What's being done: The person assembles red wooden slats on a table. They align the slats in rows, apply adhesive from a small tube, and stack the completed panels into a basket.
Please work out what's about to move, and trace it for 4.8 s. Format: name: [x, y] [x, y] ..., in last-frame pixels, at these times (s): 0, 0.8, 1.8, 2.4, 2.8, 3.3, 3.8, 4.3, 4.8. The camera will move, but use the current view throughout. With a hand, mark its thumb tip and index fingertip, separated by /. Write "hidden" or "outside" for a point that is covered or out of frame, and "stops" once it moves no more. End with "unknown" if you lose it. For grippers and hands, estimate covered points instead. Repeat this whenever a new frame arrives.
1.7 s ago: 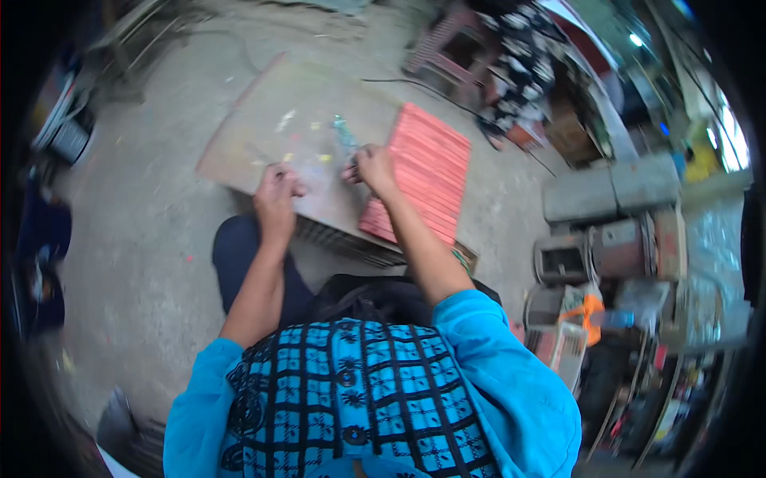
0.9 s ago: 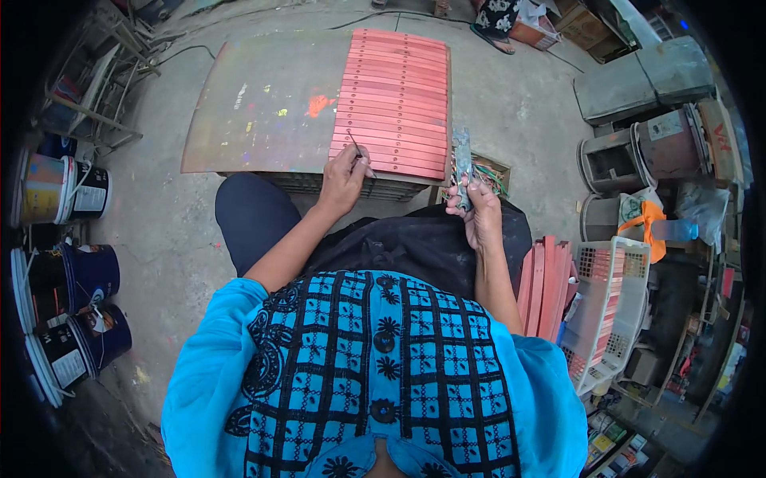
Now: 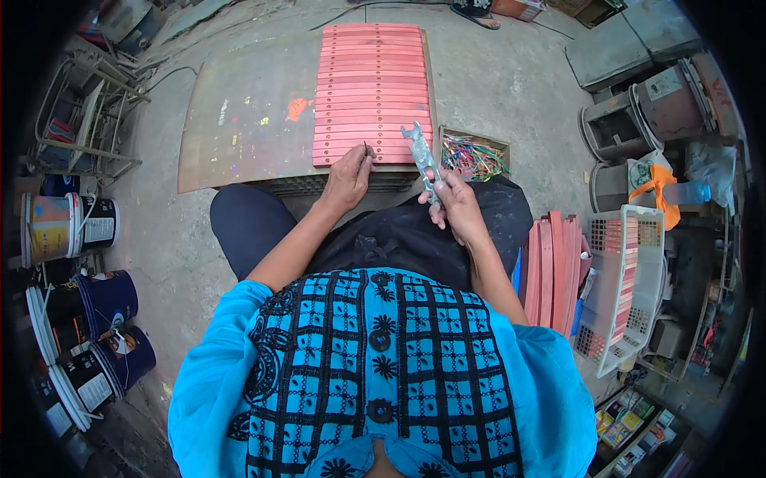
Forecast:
flat metal wrench: [423, 158] [379, 141] hidden [392, 130] [391, 133] [389, 136] [394, 115] [394, 126] [394, 126]
left hand: [369, 158]/[369, 157] [373, 159]/[375, 154] [378, 161]/[381, 153] [377, 161]/[379, 150] [377, 162]/[381, 151] [378, 163]/[380, 153] [343, 157]/[345, 142] [211, 139]/[206, 124] [174, 154]/[174, 149]
right hand: [438, 181]/[427, 179] [424, 144]/[420, 155] [446, 112]/[440, 123] [445, 109]/[446, 119] [437, 116]/[440, 124] [430, 115]/[426, 128] [418, 127]/[413, 134] [533, 116]/[531, 115] [479, 173]/[480, 173]

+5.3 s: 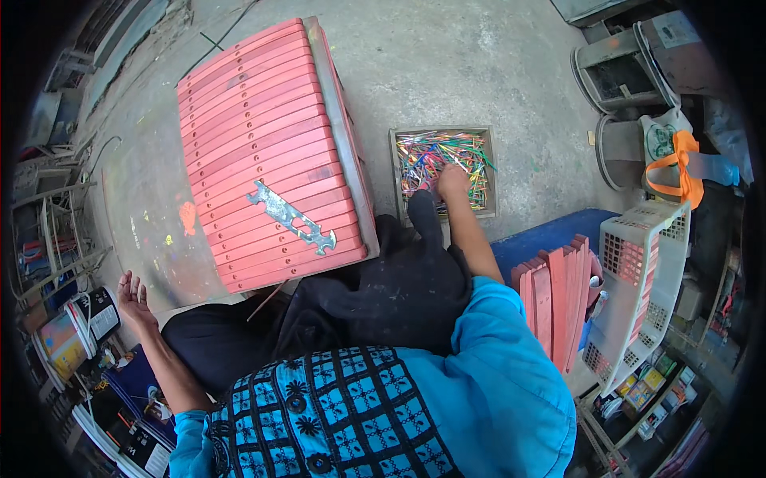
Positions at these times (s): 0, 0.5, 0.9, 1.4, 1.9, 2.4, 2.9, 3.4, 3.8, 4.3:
flat metal wrench: [292, 219] [292, 219] [292, 219] [292, 219] [286, 219] [309, 197] [317, 200] [314, 203] [321, 204] [108, 124]
thin red and silver stick: hidden hidden [474, 144] [174, 336] [127, 340] [85, 188] [118, 135] stops
left hand: [120, 285]/[122, 273] [120, 281]/[126, 269] [123, 279]/[117, 268] [166, 360]/[180, 334] [121, 351]/[123, 337] [79, 195]/[89, 184] [113, 140]/[122, 135] stops
right hand: [446, 171]/[448, 172] [439, 157]/[438, 157] [476, 149]/[478, 146] [246, 346]/[239, 336] [301, 216]/[310, 195] [339, 221]/[348, 202] [346, 232]/[357, 214] [341, 233]/[351, 218] [347, 232]/[352, 221] [121, 113]/[133, 111]

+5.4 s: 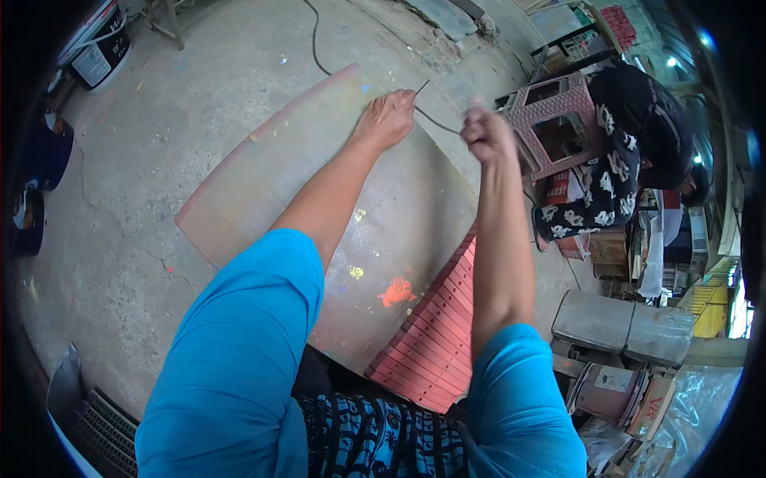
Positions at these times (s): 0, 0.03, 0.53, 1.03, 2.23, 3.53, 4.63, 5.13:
flat metal wrench: [444, 96] [442, 94] [452, 81] hidden [527, 328] [451, 358] stops
left hand: [410, 101]/[405, 104] [410, 102]/[405, 105] [412, 103]/[406, 104] [411, 102]/[406, 105] [384, 102]/[382, 79] [201, 162]/[202, 139] [198, 229]/[194, 216] [186, 233]/[181, 220]
right hand: [502, 94]/[499, 104] [487, 97]/[485, 107] [486, 93]/[482, 102] [499, 99]/[495, 106] [527, 341]/[521, 343] [514, 458]/[513, 464] [517, 455]/[518, 456] [515, 454]/[516, 454]

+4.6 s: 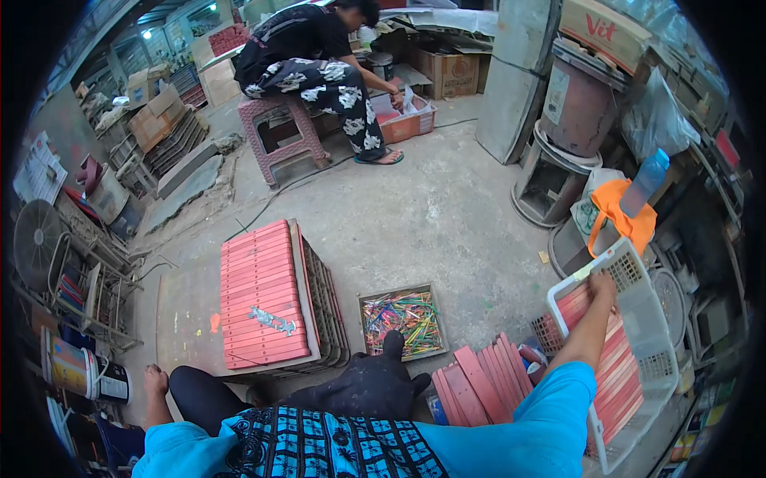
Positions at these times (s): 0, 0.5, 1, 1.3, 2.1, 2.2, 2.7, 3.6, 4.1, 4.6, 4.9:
bunch of red wooden slats: [576, 306] [577, 303] [580, 299] [577, 301] [582, 300] [583, 301] [592, 302] [362, 407] [234, 380] [229, 358] [183, 346]
left hand: [160, 374]/[158, 372] [160, 380]/[157, 378] [165, 384]/[161, 383] [164, 386]/[160, 385] [165, 385]/[161, 383] [165, 386]/[161, 384] [168, 377]/[166, 375] [233, 319]/[300, 330] [200, 368]/[250, 362] [211, 366]/[235, 349] [179, 348]/[193, 330]
right hand: [593, 274]/[603, 270] [595, 274]/[601, 271] [604, 269]/[608, 269] [595, 271]/[605, 270] [603, 269]/[613, 271] [604, 269]/[611, 270] [629, 268]/[634, 274] [484, 238]/[424, 230] [229, 282]/[225, 286] [217, 309]/[228, 284] [187, 367]/[180, 323]

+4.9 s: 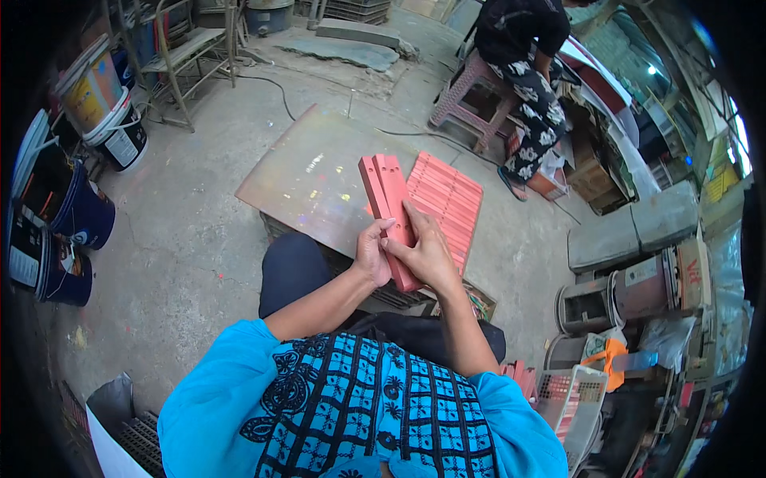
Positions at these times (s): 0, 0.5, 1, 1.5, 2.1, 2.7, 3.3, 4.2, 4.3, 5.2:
bunch of red wooden slats: [390, 219] [334, 166] [343, 172] [327, 177] [324, 183] [325, 126] [343, 123] stops
left hand: [390, 219]/[408, 213] [326, 158]/[347, 156] [320, 180]/[314, 167] [302, 192]/[296, 174] [304, 192]/[304, 178] [308, 151]/[296, 126] [313, 123]/[306, 104] [308, 119]/[310, 104] stops
right hand: [385, 243]/[411, 200] [330, 179]/[356, 154] [334, 175]/[359, 160] [339, 169]/[316, 161] [351, 174]/[336, 160] [338, 147]/[352, 125] [360, 144]/[386, 126] [377, 152]/[393, 134] [377, 152]/[391, 134] [376, 152]/[390, 142]

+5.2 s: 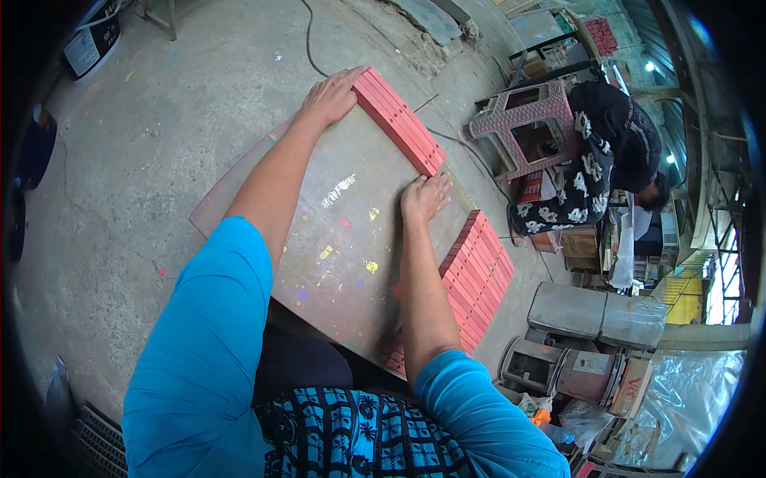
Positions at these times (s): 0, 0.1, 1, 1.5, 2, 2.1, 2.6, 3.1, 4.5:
bunch of red wooden slats: hidden hidden hidden [500, 450] [473, 440] [478, 439] [477, 440] [490, 446] [429, 274]
left hand: [346, 89]/[360, 66] [347, 90]/[360, 66] [306, 170]/[305, 121] [324, 169]/[333, 120] [257, 158]/[263, 112] [259, 173]/[262, 124] [284, 197]/[276, 155] [284, 198]/[285, 160] [362, 338]/[420, 254]
right hand: [422, 179]/[443, 172] [422, 179]/[443, 171] [527, 317]/[564, 301] [512, 453]/[514, 457] [489, 443]/[483, 455] [490, 445]/[486, 457] [494, 438]/[493, 445] [507, 450]/[507, 459] [514, 374]/[547, 322]

